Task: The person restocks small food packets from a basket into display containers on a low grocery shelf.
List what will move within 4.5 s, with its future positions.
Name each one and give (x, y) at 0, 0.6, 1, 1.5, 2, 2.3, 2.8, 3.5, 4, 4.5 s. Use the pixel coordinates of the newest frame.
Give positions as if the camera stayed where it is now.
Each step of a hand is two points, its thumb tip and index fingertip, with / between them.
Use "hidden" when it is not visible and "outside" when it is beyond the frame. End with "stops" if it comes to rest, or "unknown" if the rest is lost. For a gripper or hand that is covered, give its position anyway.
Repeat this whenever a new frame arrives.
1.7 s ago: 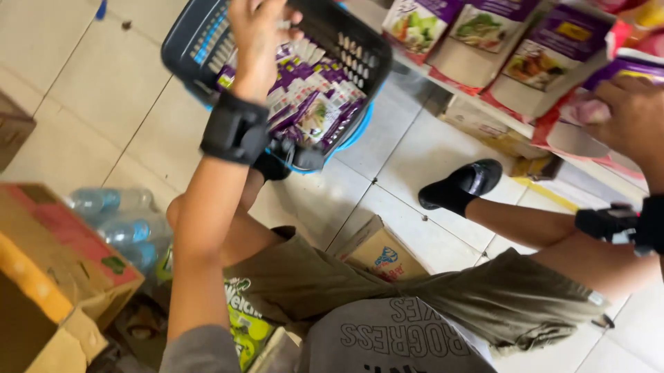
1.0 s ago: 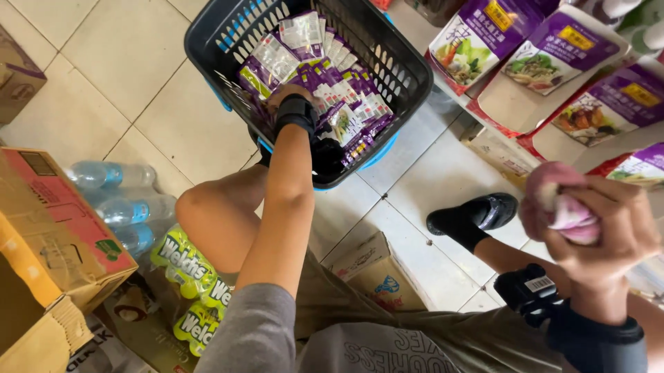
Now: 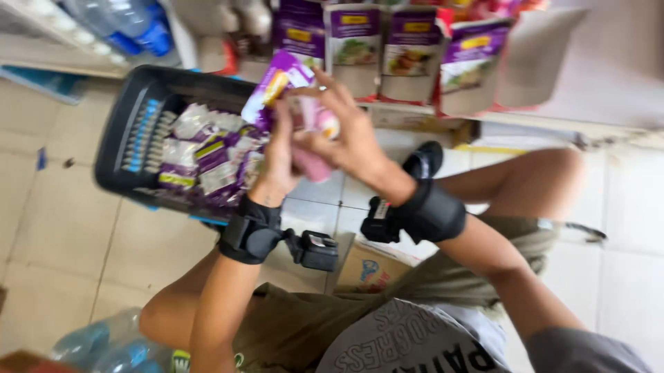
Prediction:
pink and white cloth: (313, 140) (409, 76) (334, 125) (315, 169) (356, 159) (482, 82) (486, 77) (398, 166) (381, 141) (255, 166)
purple soup base packet: (278, 91) (336, 117) (312, 142) (300, 123) (330, 140) (448, 77) (467, 65) (459, 69) stops
purple soup base packet: hidden hidden hidden hidden hidden hidden hidden hidden (188, 126) (253, 106)
left hand: (279, 109)/(317, 99) (323, 144)/(322, 99) (341, 170)/(341, 140) (268, 135)/(300, 130) (332, 149)/(334, 140) (307, 147)/(289, 108) (293, 147)/(277, 121) (244, 156)/(230, 160) (187, 112)/(192, 112) (210, 112)/(279, 90)
right hand: (309, 139)/(310, 93) (403, 72)/(428, 54) (320, 145)/(322, 116) (326, 176)/(309, 150) (357, 170)/(333, 118) (456, 84)/(470, 57) (470, 78)/(484, 57) (397, 169)/(385, 136) (381, 139)/(388, 114) (274, 183)/(247, 173)

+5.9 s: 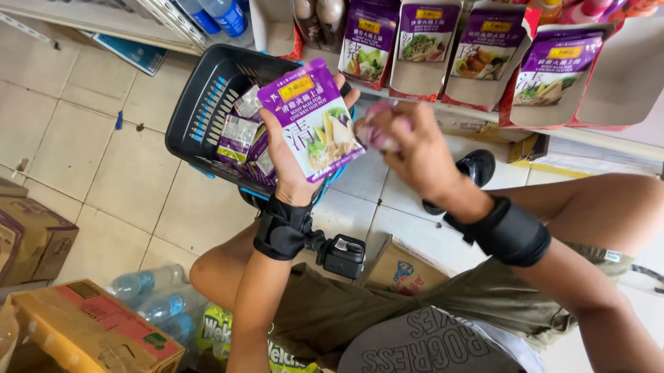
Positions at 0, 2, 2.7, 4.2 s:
pink and white cloth: (380, 126) (428, 172) (393, 159) (362, 117)
purple soup base packet: (312, 119) (539, 93) stops
purple soup base packet: hidden hidden (291, 119) (359, 124)
right hand: (390, 156)/(383, 123) (433, 180)/(423, 147) (394, 172)/(388, 141) (374, 133)/(373, 99)

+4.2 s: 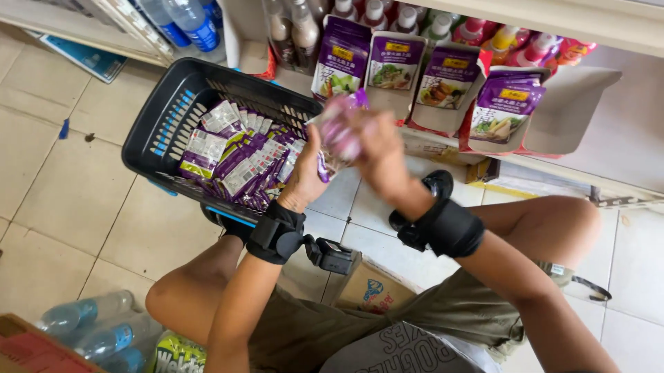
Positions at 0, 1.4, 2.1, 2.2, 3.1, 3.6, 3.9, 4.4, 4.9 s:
pink and white cloth: (340, 130) (546, 122) (522, 115) (485, 139) (417, 200) (410, 148) (384, 179) (357, 142) (365, 156)
purple soup base packet: (338, 135) (519, 99) (494, 127) stops
purple soup base packet: hidden hidden hidden hidden (235, 142) (341, 131) (351, 163) (351, 183) (323, 156)
left hand: (306, 127)/(334, 104) (365, 179)/(370, 169) (218, 97)/(224, 102) (246, 111)/(239, 111) (232, 147)/(232, 145) (334, 164)/(337, 136) (332, 162)/(362, 155) (320, 167)/(363, 158) (299, 152)/(339, 143)
right hand: (351, 146)/(351, 113) (553, 124)/(535, 102) (504, 137)/(507, 125) (472, 159)/(472, 147) (420, 205)/(422, 179) (421, 157)/(430, 119) (384, 182)/(391, 155) (340, 163)/(351, 130) (359, 179)/(359, 152)

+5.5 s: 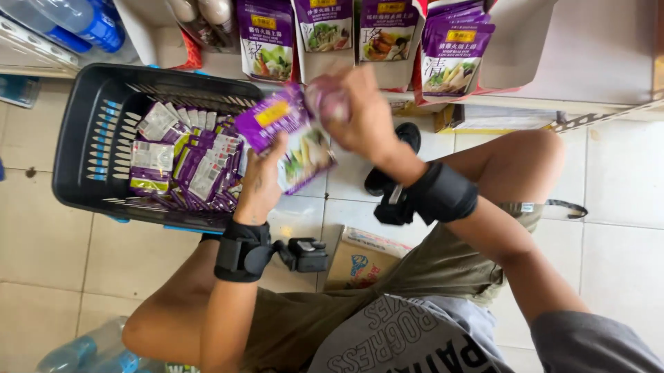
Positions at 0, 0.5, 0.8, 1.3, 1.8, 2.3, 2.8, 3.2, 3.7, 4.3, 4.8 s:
pink and white cloth: (328, 102) (371, 156) (485, 66) (487, 67) (391, 156) (351, 186) (361, 86) (321, 89) (321, 94) (362, 106) (350, 118)
purple soup base packet: (287, 138) (339, 150) (454, 53) (456, 53) (443, 72) stops
purple soup base packet: hidden hidden hidden hidden hidden hidden (256, 113) (307, 125) (300, 128) (278, 121) (321, 143)
left hand: (276, 136)/(283, 126) (330, 168)/(331, 159) (296, 163)/(280, 139) (275, 146)/(263, 133) unknown
right hand: (327, 129)/(329, 84) (358, 163)/(362, 132) (462, 84)/(474, 44) (467, 75)/(488, 47) (393, 153)/(381, 129) (352, 184)/(333, 160) (340, 110)/(359, 83) (315, 118)/(322, 87) (311, 103)/(311, 73) (344, 126)/(355, 104) (345, 133)/(352, 98)

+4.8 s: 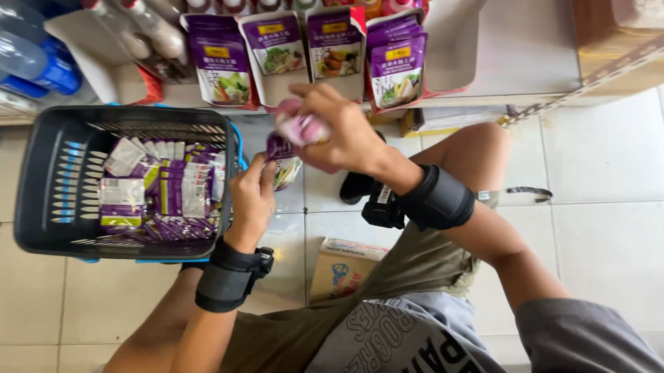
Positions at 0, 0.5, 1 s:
pink and white cloth: (304, 133) (390, 75) (388, 67)
purple soup base packet: (283, 161) (368, 98) (383, 69)
left hand: (268, 159)/(264, 164) (291, 164)/(280, 141) (281, 206)/(261, 174)
right hand: (302, 148)/(303, 114) (382, 91)/(375, 78) (401, 68)/(393, 57)

